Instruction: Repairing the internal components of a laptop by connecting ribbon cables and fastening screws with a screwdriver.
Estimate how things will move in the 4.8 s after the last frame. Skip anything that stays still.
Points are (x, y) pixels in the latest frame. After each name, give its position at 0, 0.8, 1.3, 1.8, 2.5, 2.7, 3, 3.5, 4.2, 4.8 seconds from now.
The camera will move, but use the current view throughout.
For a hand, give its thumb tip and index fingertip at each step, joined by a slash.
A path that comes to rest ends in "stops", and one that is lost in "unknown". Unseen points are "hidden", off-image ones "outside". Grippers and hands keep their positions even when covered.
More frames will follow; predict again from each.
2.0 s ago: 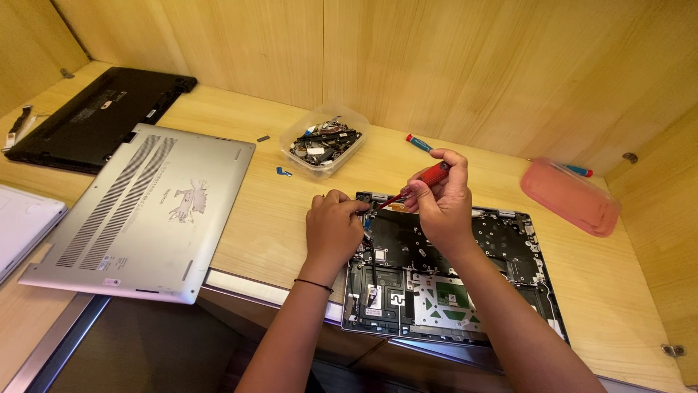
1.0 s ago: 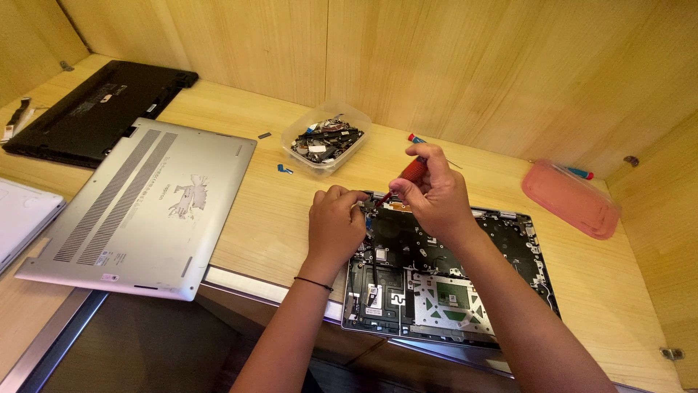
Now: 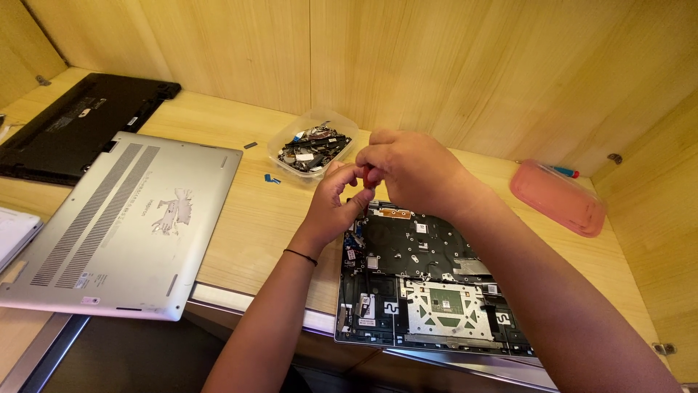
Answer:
red-handled screwdriver: (366, 176) (417, 163) (422, 163) (432, 158) (398, 184) (392, 186) (388, 186) (385, 184) (377, 178) (370, 184)
left hand: (377, 192)/(372, 183) (373, 203)/(384, 199) (372, 189)/(375, 179) (368, 185)/(369, 180) (375, 194)/(381, 189) (373, 192)/(379, 189) (373, 192)/(376, 189) stops
right hand: (369, 173)/(374, 174) (434, 138)/(435, 136) (425, 154)/(457, 102) (444, 148)/(468, 115) (390, 185)/(398, 156) (380, 190)/(385, 162) (378, 189)/(383, 165) (374, 188)/(379, 163) (369, 190)/(369, 166) (384, 189)/(377, 174)

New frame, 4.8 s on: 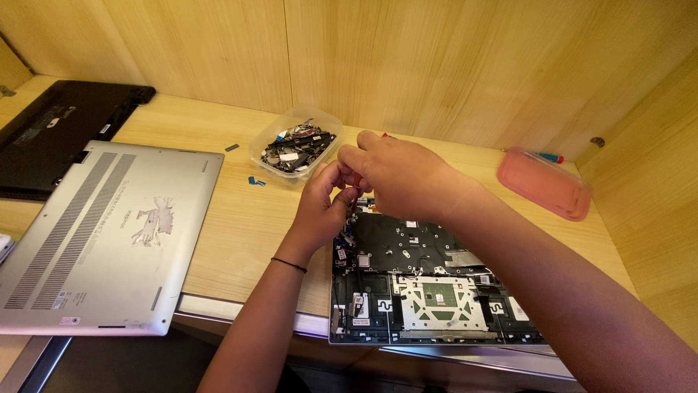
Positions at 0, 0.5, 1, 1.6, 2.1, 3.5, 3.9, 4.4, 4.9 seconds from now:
left hand: (360, 188)/(360, 185) (366, 191)/(366, 184) (369, 192)/(358, 188) (362, 186)/(347, 184) (357, 183)/(351, 180) (368, 194)/(366, 184) (363, 191)/(365, 186) (314, 175)/(317, 175) (314, 205)/(313, 203)
right hand: (370, 186)/(362, 170) (369, 183)/(380, 174) (363, 187)/(361, 177) (375, 193)/(354, 178) (350, 182)/(349, 168) (350, 176)/(374, 171) (358, 179)/(367, 178) (360, 175)/(371, 165) (365, 196)/(358, 189)

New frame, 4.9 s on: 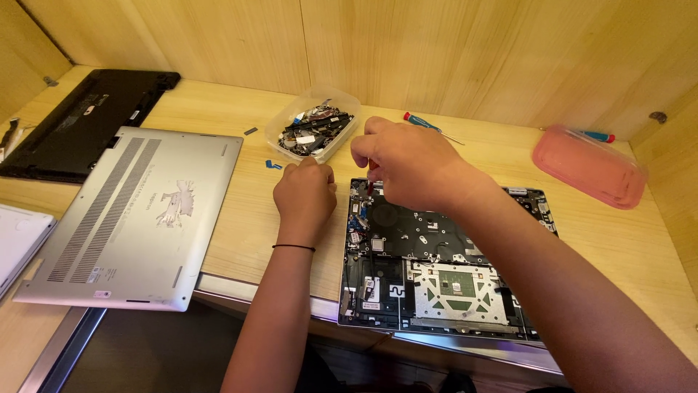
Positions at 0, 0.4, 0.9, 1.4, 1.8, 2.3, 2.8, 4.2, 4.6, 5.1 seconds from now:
red-handled screwdriver: (372, 175) (390, 186) (412, 201) (446, 217) (446, 220) (445, 223) (444, 225) (409, 172) (387, 165) hidden
left hand: (329, 188)/(328, 186) (328, 186)/(322, 183) (331, 186)/(326, 186) (374, 178)/(377, 187) (380, 184)/(382, 190) (382, 187)/(384, 187) (381, 188)/(383, 183) (352, 173)/(366, 173) (362, 171)/(370, 170) (377, 172)/(366, 156)
right hand: (375, 178)/(368, 171) (365, 176)/(367, 162) (405, 207)/(407, 201) (462, 221)/(468, 222) (459, 228)/(465, 229) (455, 232)/(460, 233) (453, 238)/(460, 235) (402, 169)/(411, 154) (373, 167)/(384, 151) (364, 175)/(367, 153)

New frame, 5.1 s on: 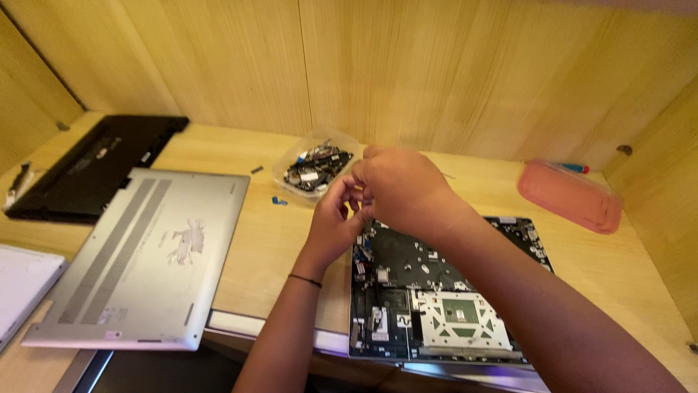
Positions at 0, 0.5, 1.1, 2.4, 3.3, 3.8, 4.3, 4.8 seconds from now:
red-handled screwdriver: hidden hidden (358, 186) hidden (564, 202) (577, 205) (584, 216) (594, 220)
tiny dark screw: hidden hidden hidden hidden (321, 224) (375, 219) (435, 214) (501, 209)
left hand: (379, 204)/(368, 190) (376, 208)/(366, 203) (368, 199)/(368, 197) (322, 228)/(330, 223) (314, 229)/(319, 226) (323, 225)/(320, 227) (464, 215)/(459, 220) (499, 205)/(498, 212)
right hand: (369, 208)/(371, 188) (359, 181)/(368, 173) (368, 187)/(360, 185) (363, 208)/(357, 198) (596, 208)/(588, 203) (618, 204)/(615, 219) (621, 211)/(622, 207) (637, 224)/(637, 218)

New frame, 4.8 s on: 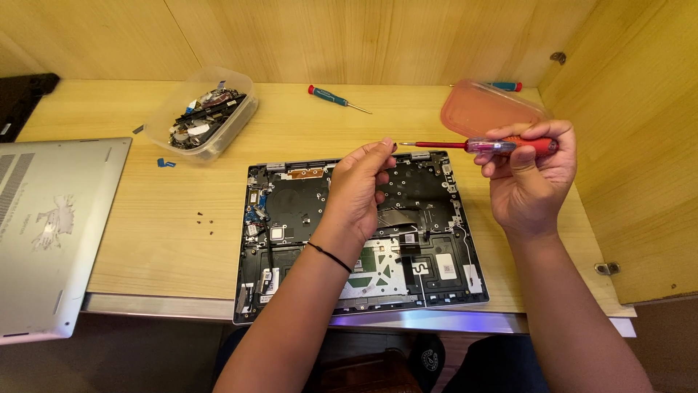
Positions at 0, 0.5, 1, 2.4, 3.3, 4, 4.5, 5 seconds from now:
red-handled screwdriver: (485, 146) (480, 148) (478, 147) (493, 141) (487, 128) (481, 131) stops
tiny dark screw: (394, 144) (396, 147) (400, 147) (411, 139) (434, 156) hidden hidden hidden
left hand: (389, 140)/(392, 148) (392, 143)/(389, 153) (397, 146)/(397, 153) (383, 152)/(402, 153) (420, 192)/(414, 169) (410, 197)/(415, 170) stops
right hand: (524, 146)/(532, 138) (519, 147)/(528, 138) (514, 147)/(525, 137) (508, 139)/(552, 116) (499, 107)/(521, 83) (492, 110)/(509, 90) (490, 113)/(509, 90) (485, 116)/(501, 95)

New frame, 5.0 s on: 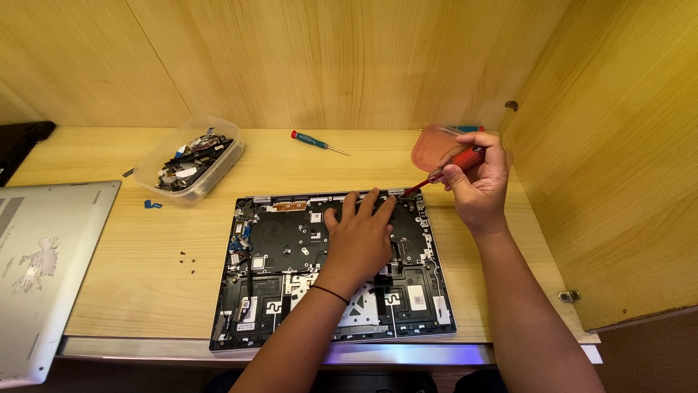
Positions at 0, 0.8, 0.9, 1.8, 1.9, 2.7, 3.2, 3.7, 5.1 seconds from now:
red-handled screwdriver: (443, 172) (439, 174) (438, 176) (436, 174) (436, 175) (408, 164) (440, 151) (435, 153) (430, 161)
left hand: (386, 230)/(391, 203) (386, 230)/(390, 202) (386, 230)/(392, 201) (387, 230)/(392, 202) (387, 231)/(392, 202) (387, 227)/(388, 198) (386, 203)/(380, 179) (385, 193)/(381, 187) (385, 206)/(393, 196)
right hand: (448, 159)/(461, 141) (441, 163)/(454, 144) (441, 163)/(454, 144) (434, 168)/(448, 142) (432, 167)/(446, 138) (396, 159)/(395, 124) (448, 134)/(466, 101) (444, 142)/(463, 108) (427, 148)/(441, 114)

